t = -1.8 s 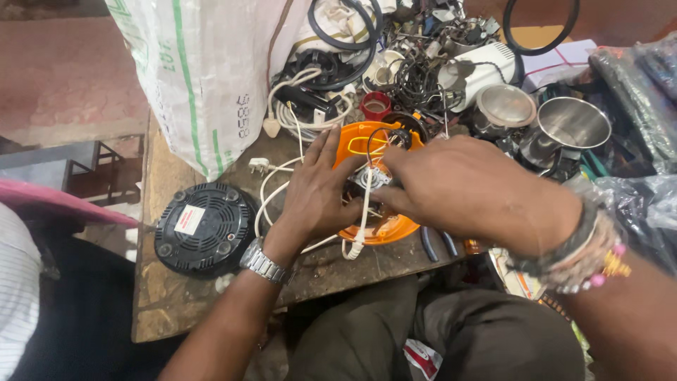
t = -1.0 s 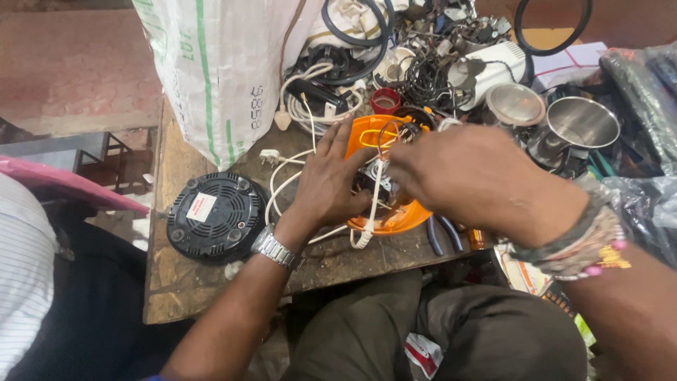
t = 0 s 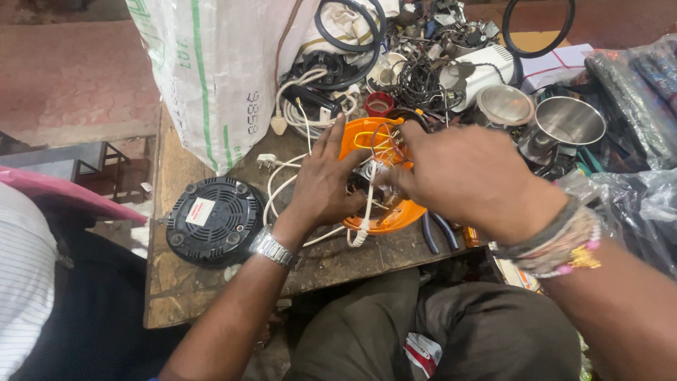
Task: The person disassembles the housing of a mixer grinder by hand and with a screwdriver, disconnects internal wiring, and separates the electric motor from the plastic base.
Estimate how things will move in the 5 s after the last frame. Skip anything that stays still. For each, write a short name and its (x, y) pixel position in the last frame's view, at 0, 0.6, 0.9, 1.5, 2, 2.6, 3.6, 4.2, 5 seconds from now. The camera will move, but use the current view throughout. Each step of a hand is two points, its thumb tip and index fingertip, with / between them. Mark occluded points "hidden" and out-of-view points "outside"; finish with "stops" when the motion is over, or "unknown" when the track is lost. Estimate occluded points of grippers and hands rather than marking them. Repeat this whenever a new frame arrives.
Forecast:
orange mixer grinder housing with motor: (381, 176) (375, 173) (375, 173) (383, 174) (390, 161) (392, 156) (380, 184) (381, 183) (383, 162)
large black-handled screwdriver: (405, 183) (407, 184) (405, 182) (506, 156) (531, 132) (496, 140) (424, 200) (422, 204) (411, 180)
left hand: (361, 194)/(368, 151) (324, 178)/(331, 137) (318, 214)/(331, 180) (332, 215)/(331, 197) (416, 221)/(405, 203) (365, 170)/(361, 165) (377, 258)/(384, 250) (381, 255)/(384, 247) (395, 225)/(387, 217)
right hand: (393, 184)/(415, 159) (394, 199)/(388, 167) (407, 197)/(383, 163) (507, 160)/(564, 91) (529, 139)/(589, 77) (493, 144)/(533, 85) (427, 216)/(435, 170) (419, 219)/(424, 175) (420, 151)/(409, 151)

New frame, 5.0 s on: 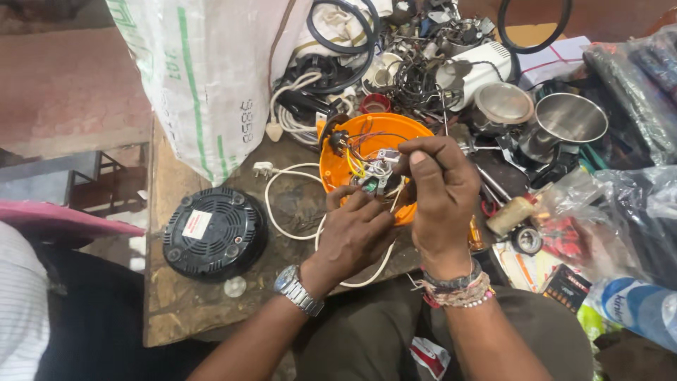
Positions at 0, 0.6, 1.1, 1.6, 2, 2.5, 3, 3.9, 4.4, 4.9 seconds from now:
orange mixer grinder housing with motor: (379, 169) (378, 161) (382, 176) (379, 174) (379, 176) (380, 174) (381, 172) (379, 175) (390, 164) (393, 167)
large black-handled screwdriver: (408, 190) (420, 170) hidden hidden hidden (422, 181) (423, 180) (423, 178) (439, 152) (490, 125)
left hand: (393, 234)/(384, 226) (413, 216)/(406, 209) (371, 221)/(349, 146) (341, 224)/(336, 117) (340, 221)/(339, 121) (339, 223)/(341, 125) (340, 220)/(340, 123) (340, 222)/(339, 125) (384, 223)/(344, 138) (372, 197)/(328, 142)
right hand: (417, 161)/(405, 160) (406, 153)/(434, 139) (407, 189)/(433, 167) (409, 179)/(423, 166) (415, 176)/(421, 149) (409, 193)/(396, 162) (423, 172)/(446, 152) (416, 181)/(399, 144) (432, 158)/(438, 98) (489, 122)/(518, 70)

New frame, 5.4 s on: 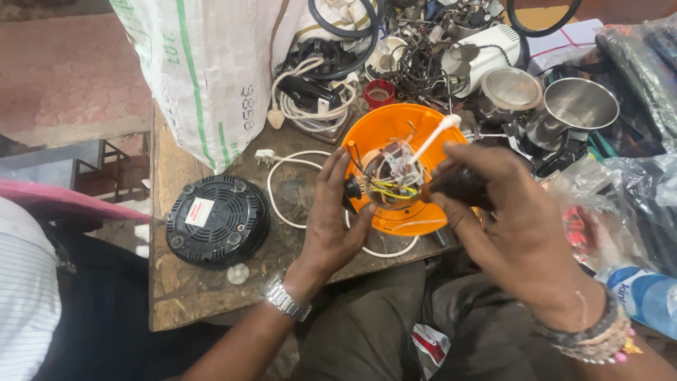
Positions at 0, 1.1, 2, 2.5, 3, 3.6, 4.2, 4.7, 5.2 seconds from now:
orange mixer grinder housing with motor: (405, 169) (408, 172) (402, 146) (398, 148) (402, 151) stops
large black-handled screwdriver: (444, 187) (415, 199) (389, 147) hidden hidden (388, 147) (389, 132) (396, 133) (402, 133)
left hand: (371, 208)/(343, 154) (371, 213)/(342, 156) (369, 179)/(339, 121) (377, 188)/(362, 124) (398, 167)/(402, 142) (404, 161)/(396, 137) (406, 159)/(402, 144) (402, 158)/(399, 135) (405, 161)/(396, 145)
right hand: (437, 202)/(451, 146) (410, 221)/(407, 177) (399, 126)/(386, 132) (401, 154)/(434, 136) (386, 138)/(418, 113) (408, 148)/(380, 147) (419, 141)/(380, 127) (365, 137)/(385, 94) (390, 158)/(367, 134)

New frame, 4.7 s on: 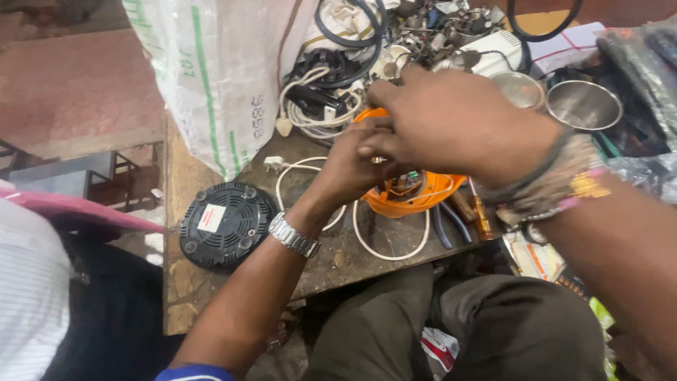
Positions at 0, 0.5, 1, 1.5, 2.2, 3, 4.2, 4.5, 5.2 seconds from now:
large black-handled screwdriver: (403, 142) (410, 142) (416, 142) (604, 97) (482, 178) hidden hidden (504, 180) (504, 180)
small green-handled screwdriver: hidden hidden hidden hidden hidden hidden (507, 172) (401, 186) (391, 183)
left hand: (410, 165)/(406, 143) (412, 168)/(404, 153) (413, 176)/(407, 151) (402, 157)/(400, 137) (394, 146)/(402, 127) (361, 127)/(363, 103) (349, 143)/(360, 135) (351, 145)/(360, 137) (354, 145)/(360, 138)
right hand: (373, 147)/(392, 103) (397, 166)/(374, 143) (443, 153)/(423, 137) (602, 103)/(624, 86) (487, 190)/(478, 183) (447, 182)/(450, 180) (483, 166)/(488, 149) (403, 200)/(406, 178) (379, 202)/(381, 174)

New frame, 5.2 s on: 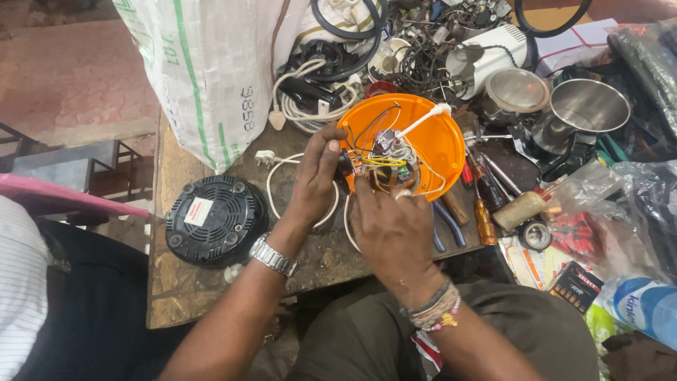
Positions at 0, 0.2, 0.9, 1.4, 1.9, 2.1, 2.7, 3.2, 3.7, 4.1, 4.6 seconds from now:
large black-handled screwdriver: (487, 182) (487, 182) (487, 182) (487, 182) (483, 178) (482, 176) (479, 172) (475, 200) (469, 205) (412, 250) (406, 234)
small green-handled screwdriver: (370, 185) (372, 176) (501, 176) (497, 174) hidden hidden hidden hidden hidden hidden hidden
left hand: (336, 146)/(344, 138) (339, 150)/(343, 141) (346, 147)/(345, 142) (355, 161)/(348, 156) (356, 161)/(353, 154) (353, 164)/(352, 155) (335, 173)/(318, 149) (447, 274)/(428, 228) (440, 249)/(440, 229) (415, 264)/(419, 235) (386, 253)/(391, 225)
right hand: (358, 204)/(360, 176) (381, 189)/(370, 169) (505, 189)/(506, 176) (491, 178)/(496, 167) (463, 200)/(471, 186) (464, 195)/(469, 182) (475, 178)/(491, 165) (468, 221)/(453, 194) (479, 186)/(460, 188) (513, 186)/(502, 176) (460, 231)/(456, 218)

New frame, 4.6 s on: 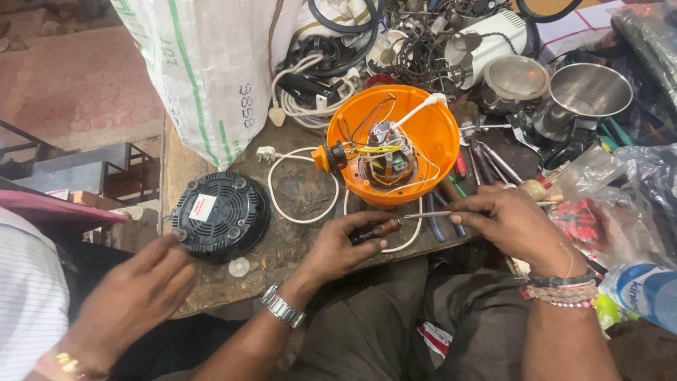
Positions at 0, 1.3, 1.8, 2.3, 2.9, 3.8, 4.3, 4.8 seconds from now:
large black-handled screwdriver: (398, 223) (383, 234) (387, 241) (395, 240) (393, 245) (571, 182) (418, 126) (377, 115)
left hand: (383, 244)/(388, 217) (376, 249)/(379, 226) (382, 251)/(390, 237) (392, 249)/(397, 237) (397, 256)/(398, 239) (357, 191)/(330, 116) (365, 169)/(346, 126) (360, 164)/(338, 125)
right hand: (457, 221)/(454, 208) (430, 231)/(417, 220) (427, 240)/(417, 229) (421, 241)/(414, 233) (426, 242)/(422, 237) (571, 183)/(570, 159) (409, 132)/(479, 83) (356, 128)/(391, 77)

